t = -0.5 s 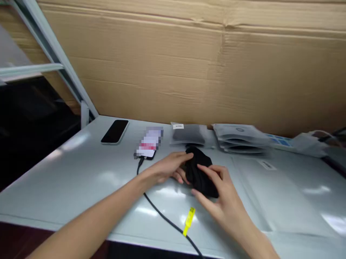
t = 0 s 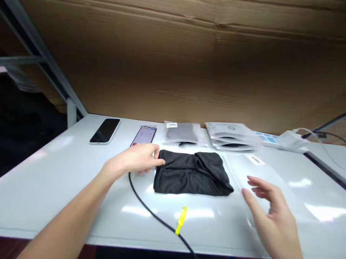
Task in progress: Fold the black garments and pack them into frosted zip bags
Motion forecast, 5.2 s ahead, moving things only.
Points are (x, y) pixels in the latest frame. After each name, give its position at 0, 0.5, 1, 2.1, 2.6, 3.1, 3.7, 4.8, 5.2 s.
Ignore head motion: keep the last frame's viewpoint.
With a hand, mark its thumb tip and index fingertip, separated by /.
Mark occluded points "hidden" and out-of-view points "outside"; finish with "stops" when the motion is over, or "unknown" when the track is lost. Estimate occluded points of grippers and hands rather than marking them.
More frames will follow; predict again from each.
black garment: (192, 173) (203, 176) (206, 177) (197, 180) (201, 187) (197, 175) (203, 175) (197, 176) (192, 172)
left hand: (165, 161)/(158, 161) (172, 181)/(172, 171) (169, 175)/(167, 175) (177, 139)/(173, 140) (164, 192)/(161, 185) (163, 170)/(163, 165) (213, 198)/(218, 184) (194, 166)/(189, 169) (176, 149)/(171, 160)
right hand: (245, 188)/(247, 179) (247, 172)/(245, 165) (228, 188)/(222, 174) (237, 146)/(233, 149) (249, 197)/(243, 193) (233, 174)/(230, 175) (248, 168)/(252, 155) (219, 171)/(222, 155) (206, 186)/(205, 148)

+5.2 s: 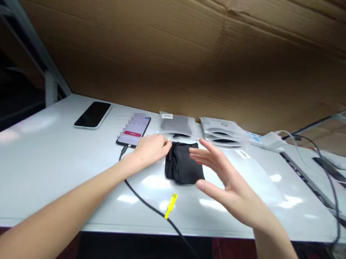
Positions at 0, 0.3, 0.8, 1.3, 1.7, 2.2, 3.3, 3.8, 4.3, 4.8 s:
black garment: (184, 163) (179, 166) (179, 166) (183, 162) (184, 157) (184, 157) (180, 162) (180, 165) (184, 160) (190, 194)
frosted zip bag with barcode label: (249, 178) (249, 178) (249, 178) (249, 178) (249, 178) (249, 178) (249, 178) (249, 178) (251, 178) (227, 186)
left hand: (170, 140)/(164, 151) (182, 146)/(165, 150) (182, 157)/(173, 154) (183, 145)/(184, 140) (197, 162)/(201, 166) (196, 164)/(203, 168) (172, 143)/(171, 140) (180, 156)/(176, 152) (184, 149)/(186, 148) (198, 181)/(207, 173)
right hand: (199, 176)/(201, 141) (208, 158)/(202, 149) (198, 175)/(203, 171) (204, 167)/(206, 166) (201, 164)/(204, 164) (200, 167)/(205, 168) (203, 160)/(204, 161) (194, 165)/(191, 162) (236, 174)/(232, 159) (221, 182)/(215, 165)

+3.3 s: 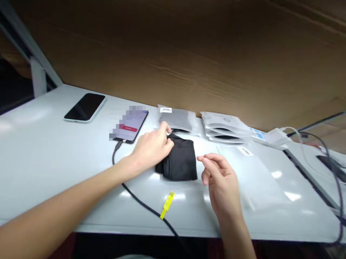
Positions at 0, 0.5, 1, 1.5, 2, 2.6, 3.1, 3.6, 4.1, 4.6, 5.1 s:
black garment: (178, 159) (178, 162) (182, 157) (186, 195) (183, 190) (176, 198) (172, 205) (185, 177) (177, 163) (185, 162) (194, 164)
frosted zip bag with barcode label: (253, 176) (253, 176) (254, 177) (233, 189) (229, 186) (225, 191) (208, 193) (214, 155) (209, 159) (208, 162) (204, 171)
left hand: (169, 139)/(169, 135) (178, 152)/(174, 148) (182, 145)/(185, 144) (197, 181)/(206, 172) (196, 162)/(202, 162) (194, 175)/(206, 168) (196, 179)/(201, 184) (192, 148)/(197, 148) (183, 139)/(187, 148) (194, 153)/(193, 149) (195, 152)/(194, 165)
right hand: (203, 157)/(204, 158) (193, 162)/(190, 159) (238, 172)/(234, 156) (222, 181)/(216, 163) (222, 176)/(217, 163) (207, 179)/(204, 172) (186, 191)/(178, 194) (229, 202)/(221, 225) (198, 191)/(199, 221) (203, 190)/(202, 215) (198, 188)/(204, 222)

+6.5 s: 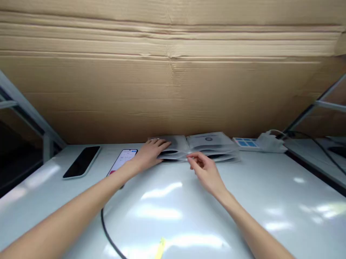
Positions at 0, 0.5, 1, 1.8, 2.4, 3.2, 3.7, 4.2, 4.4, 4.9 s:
left hand: (161, 156)/(171, 143) (161, 155)/(169, 141) (182, 215)/(181, 231) (174, 213)/(178, 228) (166, 213)/(182, 235) (163, 203)/(177, 228) (164, 197)/(179, 222) (172, 187)/(177, 181) (174, 192)/(178, 187) (178, 197)/(182, 192)
right hand: (187, 158)/(186, 160) (186, 165)/(186, 161) (178, 171)/(186, 167) (173, 173)/(183, 171) (164, 182)/(173, 184) (170, 175)/(179, 172) (163, 186)/(168, 188) (175, 174)/(179, 174) (178, 170)/(181, 171) (186, 160)/(192, 180)

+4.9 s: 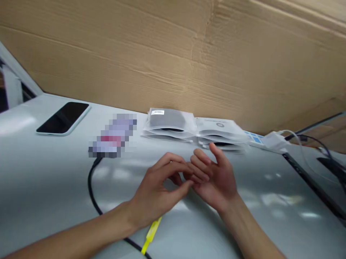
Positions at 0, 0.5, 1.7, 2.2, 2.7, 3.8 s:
frosted logo bag containing black garment: (221, 127) (221, 127) (221, 127) (221, 127) (221, 127) (231, 141)
left hand: (188, 180)/(198, 176) (184, 171)/(191, 159) (177, 153)/(180, 156) (178, 155)/(178, 160) (171, 162)/(169, 165) (178, 169)/(180, 174)
right hand: (210, 141)/(211, 165) (190, 162)/(197, 166) (185, 160)/(188, 151) (185, 158)/(186, 149) (180, 163)/(182, 158) (249, 135)/(250, 140)

